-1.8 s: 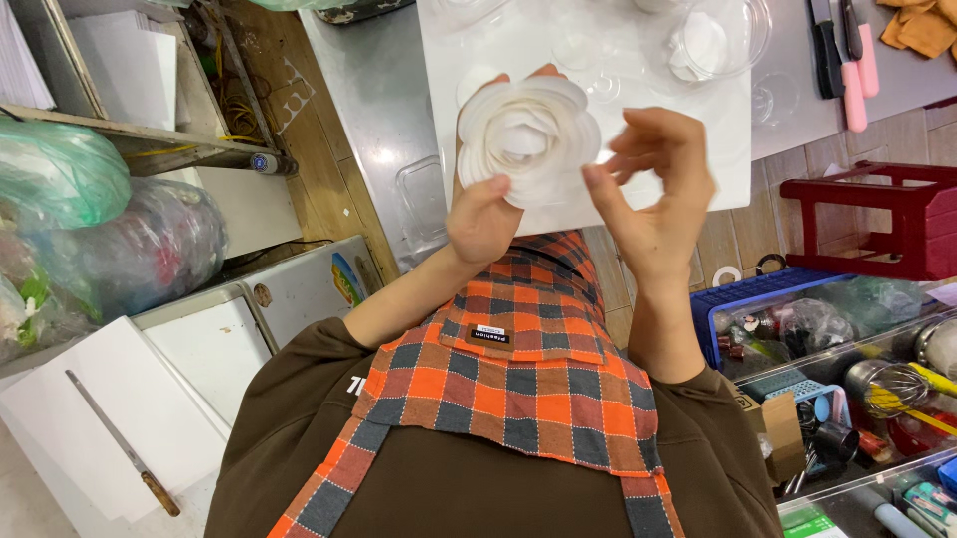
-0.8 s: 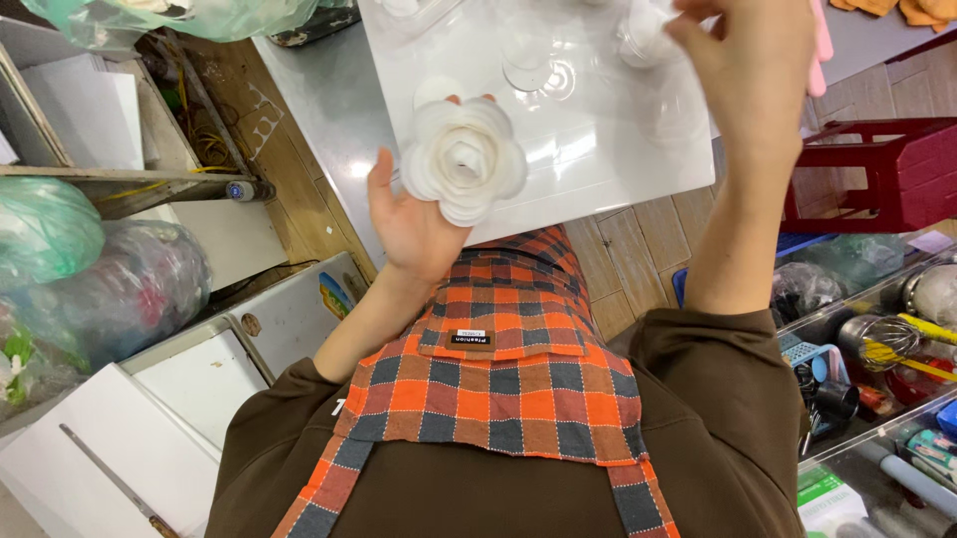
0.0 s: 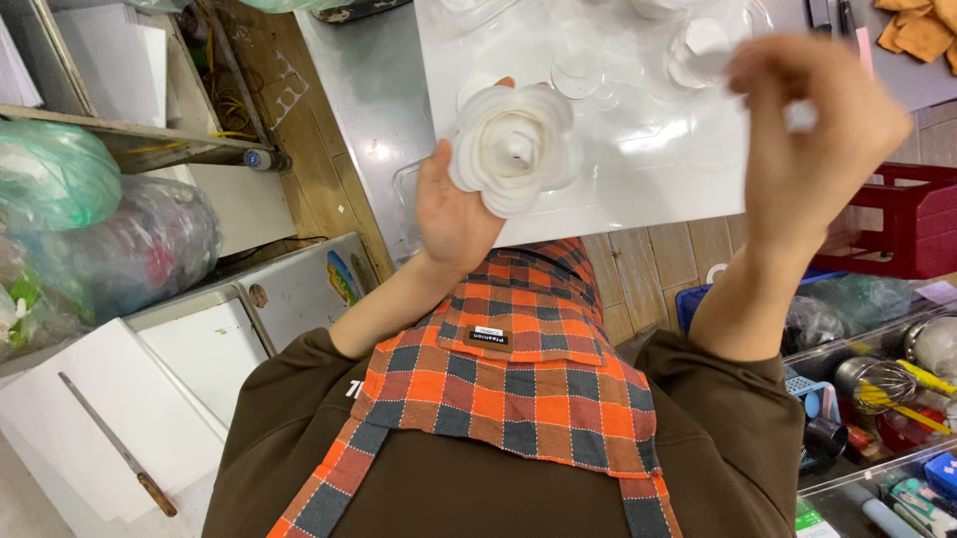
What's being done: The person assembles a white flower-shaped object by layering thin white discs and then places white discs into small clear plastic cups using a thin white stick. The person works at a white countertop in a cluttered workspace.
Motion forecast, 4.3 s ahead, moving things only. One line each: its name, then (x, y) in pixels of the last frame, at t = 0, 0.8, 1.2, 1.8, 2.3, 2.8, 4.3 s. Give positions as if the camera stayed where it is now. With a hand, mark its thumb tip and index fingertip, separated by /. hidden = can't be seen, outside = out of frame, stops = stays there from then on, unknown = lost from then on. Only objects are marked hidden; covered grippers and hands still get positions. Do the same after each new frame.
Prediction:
white layered flower: (513, 146) (537, 136) (538, 135) (544, 137) (547, 138) (553, 137) (550, 126)
thin white petal disc: (715, 63) (546, 130) (555, 120) (557, 126) hidden hidden hidden
left hand: (444, 136)/(510, 85) (518, 160)/(530, 75) (517, 158)/(535, 73) (520, 154)/(549, 78) (531, 160)/(554, 88) (494, 123)/(555, 78) (463, 99)/(552, 67)
right hand: (756, 69)/(752, 53) (584, 140)/(574, 123) (589, 135)/(583, 124) (590, 137)/(582, 124) (577, 136)/(571, 120) (595, 127)/(599, 117) (730, 20)/(753, 1)

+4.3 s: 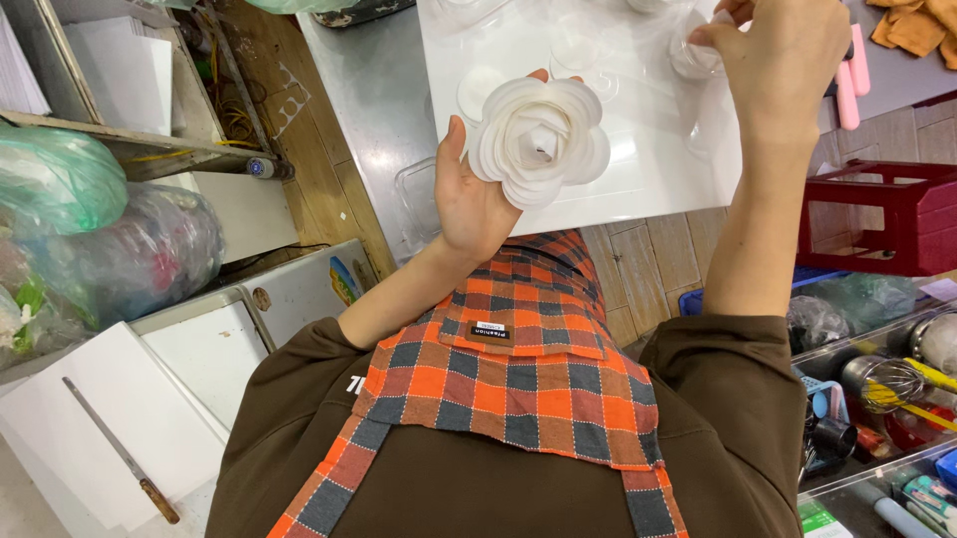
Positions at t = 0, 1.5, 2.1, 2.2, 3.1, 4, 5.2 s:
white layered flower: (538, 139) (536, 132) (533, 136) (532, 136) (532, 137) (524, 135) (561, 127)
thin white petal disc: hidden hidden (724, 10) (726, 11) hidden hidden (611, 103)
left hand: (453, 114)/(539, 82) (453, 108)/(538, 76) (452, 110)/(535, 82) (450, 112)/(531, 82) (451, 108)/(532, 82) (446, 105)/(529, 80) (476, 102)/(557, 73)
right hand: (711, 35)/(732, 18) (721, 11)/(734, 5) (748, 12)/outside (751, 14)/(749, 5) (726, 28)/(738, 18) (709, 11)/outside (636, 96)/(641, 83)

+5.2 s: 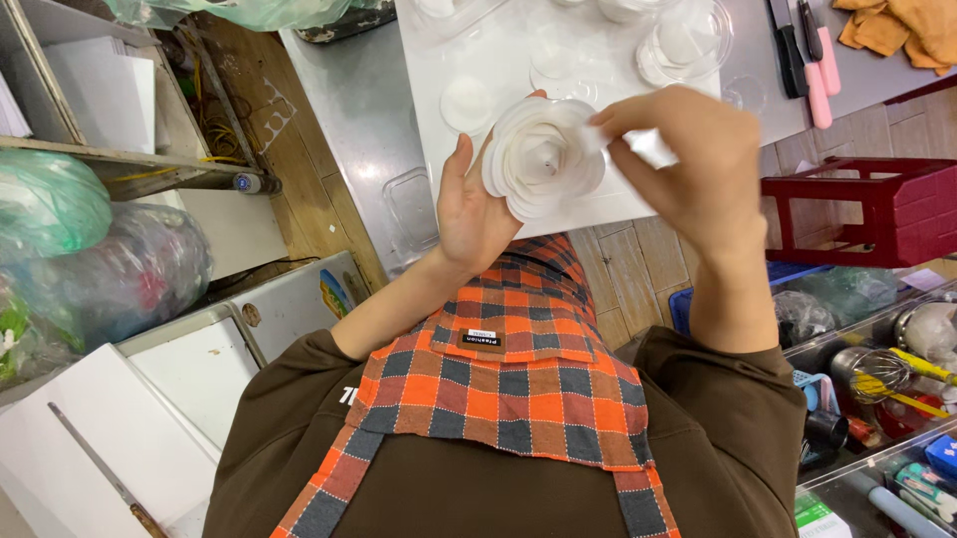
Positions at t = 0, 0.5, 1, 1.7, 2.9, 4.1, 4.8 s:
white layered flower: (543, 155) (539, 156) (535, 158) (535, 167) (551, 168) (537, 175) (542, 179)
thin white petal disc: (589, 139) (553, 155) (535, 148) hidden hidden hidden hidden
left hand: (461, 133)/(539, 104) (470, 133)/(541, 110) (475, 137)/(547, 123) (501, 151)/(545, 117) (517, 156)/(541, 118) (506, 151)/(553, 123) (514, 156)/(559, 130)
right hand: (612, 132)/(615, 122) (582, 154)/(581, 152) (569, 160)/(555, 146) (564, 167)/(552, 151) (629, 153)/(632, 134) (669, 34)/(663, 28) (667, 32)/(675, 39)

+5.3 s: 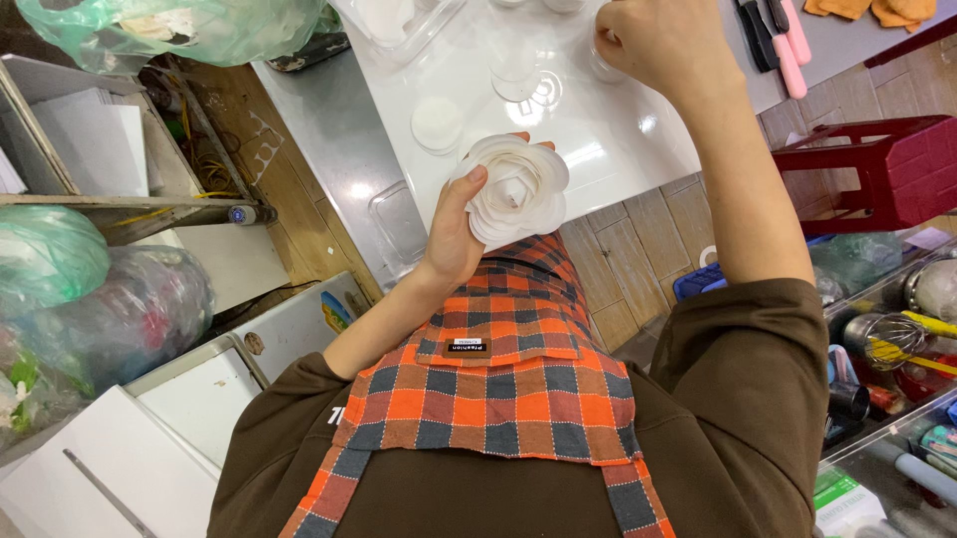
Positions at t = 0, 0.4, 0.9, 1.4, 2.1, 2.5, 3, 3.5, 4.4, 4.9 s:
white layered flower: (511, 190) (513, 189) (513, 189) (513, 189) (532, 205) (535, 201) (499, 150) (486, 155) (462, 156) (495, 151)
thin white petal disc: hidden hidden hidden (630, 26) hidden hidden hidden hidden hidden (578, 236)
left hand: (479, 166)/(525, 139) (482, 166)/(528, 139) (482, 166)/(528, 141) (481, 166)/(527, 141) (503, 181)/(551, 144) (502, 178)/(545, 136) (459, 162)/(489, 112) (432, 164)/(467, 117) (411, 165)/(447, 115) (445, 161)/(483, 110)
right hand: (618, 34)/(628, 40) (604, 32)/(619, 37) (616, 25)/(626, 34) outside/(660, 3) (564, 133)/(565, 101) (552, 151)/(539, 116) (588, 146)/(588, 143) (558, 231)/(556, 225) (443, 178)/(437, 157) (599, 235)/(592, 220)

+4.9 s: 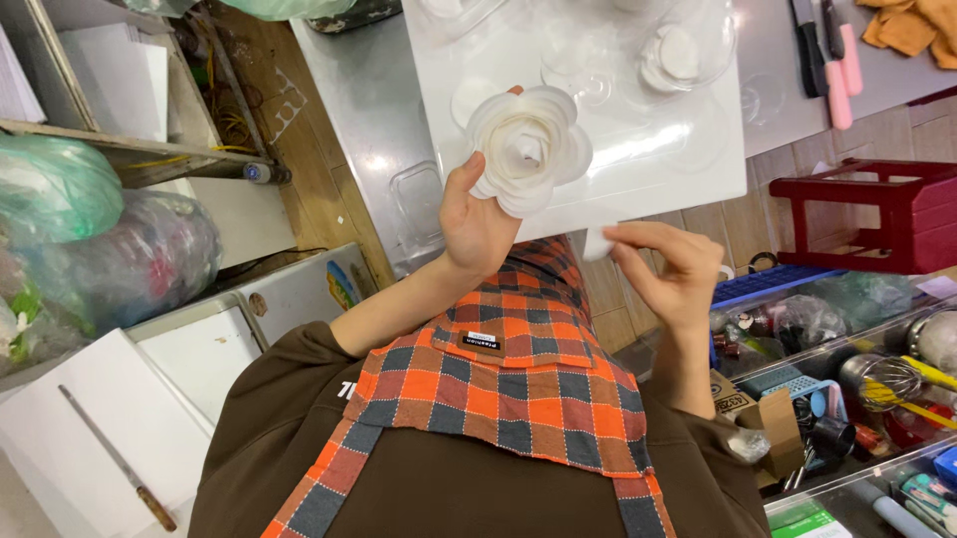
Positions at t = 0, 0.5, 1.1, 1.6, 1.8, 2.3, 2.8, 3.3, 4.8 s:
white layered flower: (526, 148) (520, 139) (520, 136) (519, 145) (531, 140) (613, 181) (678, 213) (774, 302) outside
thin white petal disc: (598, 244) (577, 121) (534, 119) hidden hidden hidden hidden hidden hidden
left hand: (476, 152)/(519, 105) (467, 163)/(496, 83) (487, 173)/(504, 90) (476, 170)/(510, 91) (470, 146)/(518, 66) (529, 168)/(575, 136) (633, 218)/(644, 161) (730, 303)/(761, 265) (765, 2)/outside
right hand: (620, 245)/(614, 229) (587, 131)/(602, 122) (554, 134)/(552, 116) (560, 136)/(564, 123) (612, 142)/(636, 99) (629, 223)/(635, 177) (680, 264)/(687, 218) (704, 302)/(735, 282) (832, 85)/(822, 50)

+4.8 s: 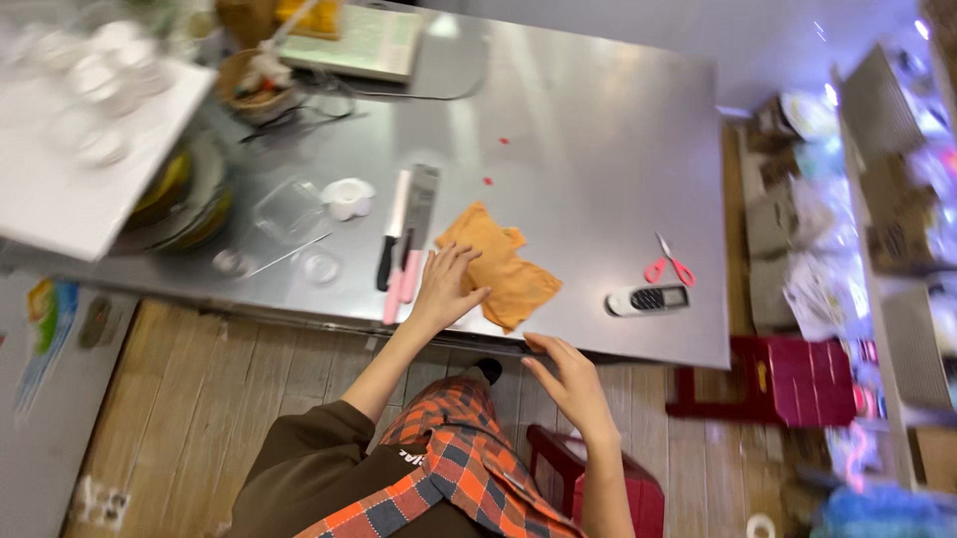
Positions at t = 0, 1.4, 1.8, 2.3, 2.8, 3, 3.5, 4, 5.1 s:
left hand: (499, 285)/(486, 239) outside outside outside outside outside outside outside (789, 446)/(793, 446)
right hand: (525, 362)/(529, 336) (775, 499)/(771, 503) (834, 451)/(848, 439) (919, 297)/(936, 285) outside outside (947, 245)/(954, 242) outside (781, 455)/(775, 462)

